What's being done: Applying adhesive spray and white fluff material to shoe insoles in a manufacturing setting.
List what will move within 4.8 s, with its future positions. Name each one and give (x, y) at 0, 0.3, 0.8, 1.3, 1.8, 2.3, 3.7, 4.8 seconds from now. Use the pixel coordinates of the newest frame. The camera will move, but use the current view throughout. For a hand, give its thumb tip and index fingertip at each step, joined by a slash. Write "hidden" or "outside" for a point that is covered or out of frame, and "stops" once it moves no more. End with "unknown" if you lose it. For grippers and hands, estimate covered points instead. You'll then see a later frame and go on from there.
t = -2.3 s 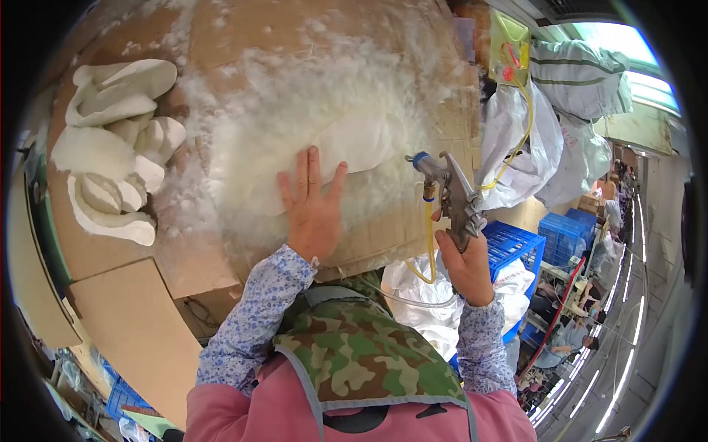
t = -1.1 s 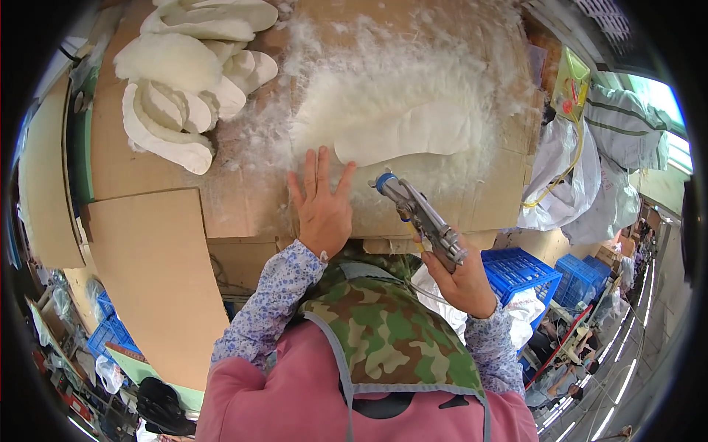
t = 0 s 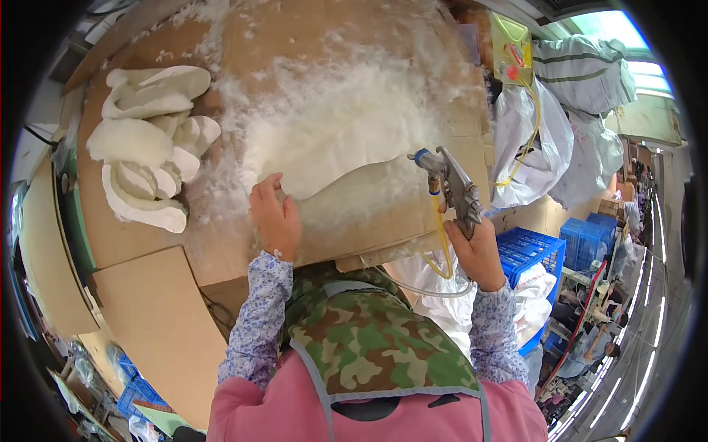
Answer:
metal spray gun: (454, 186) (467, 183) (406, 219) (447, 173) (508, 191) (485, 206) (404, 253) (452, 260)
white fleece insole: (345, 158) (345, 152) (347, 151) (349, 148) (440, 180) outside (141, 309) (122, 334)
left hand: (287, 201)/(283, 176) (281, 195)/(275, 170) (282, 189)/(281, 172) (286, 187)/(284, 169) (355, 173)/(360, 134) outside/(86, 410) (148, 348)/(134, 336) (129, 296)/(99, 288)
right hand: (450, 227)/(448, 204) (459, 223)/(458, 204) (414, 254)/(411, 230) (442, 216)/(440, 197) (490, 227)/(488, 201) (478, 247)/(470, 215) (411, 300)/(404, 260) (445, 303)/(446, 268)

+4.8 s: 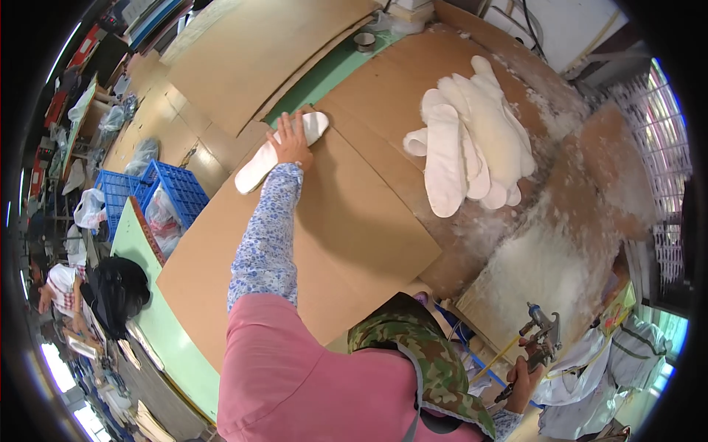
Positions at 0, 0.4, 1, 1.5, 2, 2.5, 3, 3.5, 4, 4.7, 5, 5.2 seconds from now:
metal spray gun: (542, 336) (542, 343) (539, 347) (527, 357) (537, 338) (533, 310) (539, 315) (539, 310) (520, 298) (495, 290) (509, 294) (524, 303)
white fleece insole: (281, 151) (325, 139) stops
white fleece insole: (444, 160) (444, 160) (498, 194) (508, 254) (500, 253) stops
left hand: (300, 147)/(297, 111) (414, 153)/(436, 137) (510, 178)/(502, 180) (497, 237)/(509, 224) (508, 284)/(528, 282) unknown
right hand: (521, 358)/(531, 342) (520, 363)/(524, 350) (518, 358)/(522, 347) (508, 367)/(514, 358) (517, 350)/(523, 338) (514, 329)/(521, 315) (520, 331)/(528, 321) (521, 327)/(528, 318) (508, 316)/(516, 306) (489, 310)/(497, 296) (497, 315)/(507, 302) (509, 322)/(518, 311)

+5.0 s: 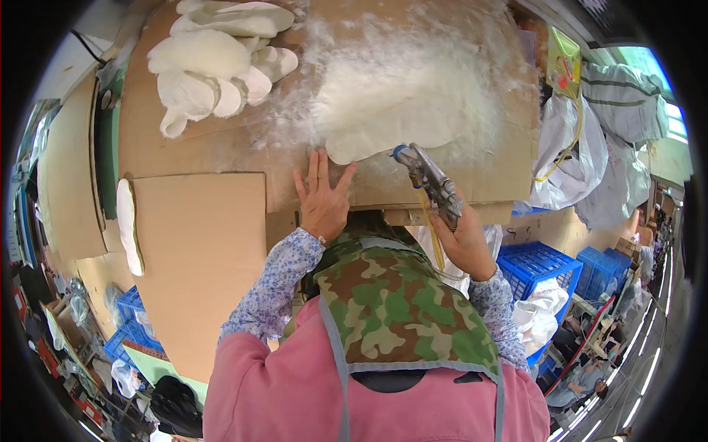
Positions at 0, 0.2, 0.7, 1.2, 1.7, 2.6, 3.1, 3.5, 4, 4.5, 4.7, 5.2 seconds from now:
metal spray gun: (429, 181) (461, 174) (500, 176) (462, 196) (502, 183) (528, 184) (527, 187) (529, 197) (535, 206) (524, 193) (523, 193) (524, 201)
white fleece insole: (392, 133) (392, 133) (392, 133) (393, 131) (393, 130) (400, 122) (388, 129) (395, 127) (495, 116) (163, 253) (105, 297) (144, 254)
left hand: (340, 196)/(352, 163) (338, 196)/(352, 163) (332, 194)/(347, 167) (320, 163)/(316, 138) (323, 153)/(319, 138) (349, 128)/(353, 126) (302, 157)/(297, 149) (320, 143)/(318, 140) (460, 91)/(457, 90) (96, 259)/(114, 201) (72, 302)/(80, 254) (134, 300)/(136, 294)
right hand: (433, 217)/(434, 192) (457, 210)/(461, 189) (486, 208)/(492, 191) (458, 230)/(463, 207) (487, 218)/(492, 206) (511, 214)/(510, 199) (508, 217)/(508, 201) (508, 225)/(511, 207) (515, 232)/(517, 216) (510, 226)/(510, 209) (513, 228)/(515, 206) (512, 239)/(511, 217)

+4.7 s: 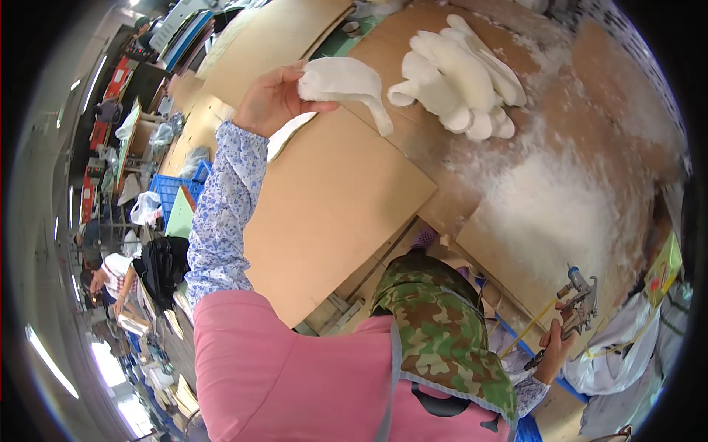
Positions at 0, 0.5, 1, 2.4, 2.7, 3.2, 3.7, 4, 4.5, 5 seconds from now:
metal spray gun: (579, 298) (579, 294) (578, 283) (567, 327) (564, 321) (547, 302) (553, 285) (554, 290) (568, 314) (580, 307)
white fleece insole: (348, 84) (312, 128) (313, 144) (322, 123) stops
white fleece insole: (454, 66) (454, 66) (454, 66) (472, 55) (582, 149) (528, 201) (510, 188) (528, 203) (523, 197) (529, 200)
left hand: (296, 68)/(327, 64) (265, 144)/(270, 143) (270, 175)/(269, 174) (459, 35)/(466, 34) (553, 142)/(569, 135) (484, 169)/(496, 185) (465, 137)/(479, 149) (542, 207)/(554, 210) (563, 184)/(566, 183) (544, 194)/(547, 185)
right hand: (557, 321)/(567, 307) (555, 319)/(563, 305) (552, 315)/(563, 297) (540, 342)/(545, 337) (537, 326)/(546, 316) (526, 317)/(532, 309) (533, 303)/(541, 291) (534, 306)/(543, 294) (544, 324)/(551, 315) (558, 319)/(565, 307)

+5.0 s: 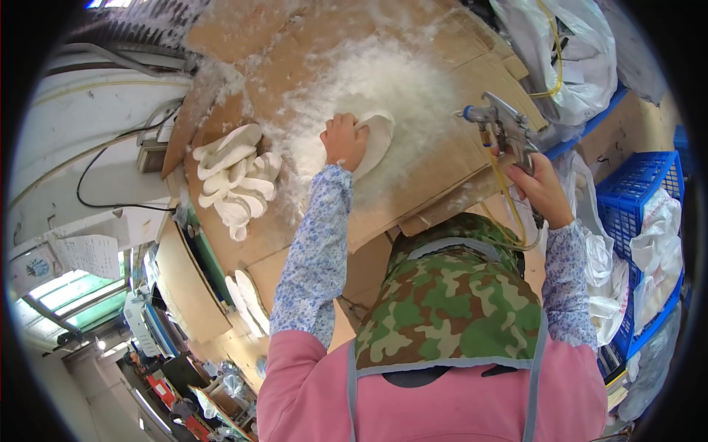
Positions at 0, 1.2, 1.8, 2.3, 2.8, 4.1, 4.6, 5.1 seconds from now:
metal spray gun: (506, 127) (412, 67) (452, 31) (496, 50) (504, 58) (492, 135) (491, 128) (433, 161)
white fleece insole: (371, 144) (401, 162) (422, 147) (430, 142) (419, 148) (386, 150) (385, 153) (367, 154)
left hand: (362, 129)/(354, 121) (381, 137)/(384, 134) (417, 210)/(421, 177) (393, 206)/(388, 174) (371, 207)/(358, 184) (425, 121)/(431, 99) (427, 132)/(436, 108) (374, 218)/(374, 196)
right hand: (507, 168)/(498, 151) (413, 121)/(408, 97) (435, 80)/(444, 65) (478, 83)/(488, 71) (482, 90)/(490, 78) (505, 176)/(492, 156) (500, 170)/(487, 151) (451, 193)/(438, 175)

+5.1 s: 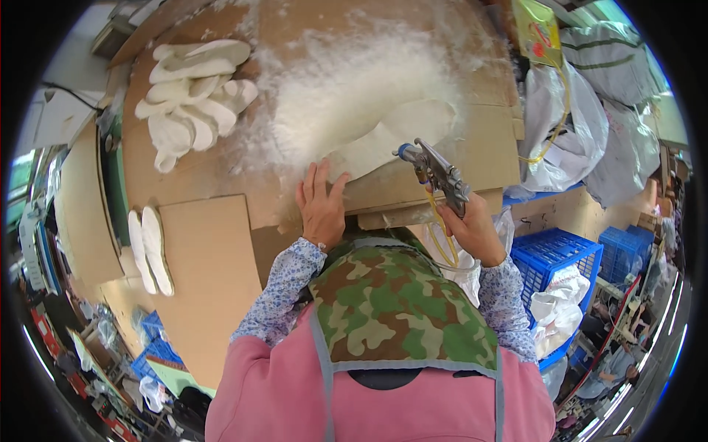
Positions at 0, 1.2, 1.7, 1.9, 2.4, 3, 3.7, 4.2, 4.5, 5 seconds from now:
metal spray gun: (437, 173) (427, 197) (505, 173) (490, 161) (396, 128) (351, 221) (390, 247) (457, 204) (460, 203) (464, 214)
white fleece insole: (387, 138) (410, 132) (429, 147) (370, 157) (216, 340) (273, 436) outside outside hidden hidden
white fleece insole: hidden hidden hidden hidden hidden hidden hidden (194, 103) (187, 95) (416, 74)
left hand: (335, 199)/(346, 177) (372, 141)/(375, 111) (403, 152)/(404, 102) (358, 167)/(340, 121) (248, 319)/(205, 311) (266, 422)/(266, 426) (232, 305)/(234, 302) (208, 106)/(207, 92) (172, 90)/(170, 96) (303, 37)/outside
right hand: (441, 209)/(435, 188) (431, 229)/(432, 205) (495, 208)/(489, 193) (481, 196)/(477, 179) (421, 173)/(426, 171) (377, 248)/(384, 240) (405, 280)/(396, 264) (457, 239)/(453, 222) (451, 237)/(452, 240) (453, 249)/(457, 230)

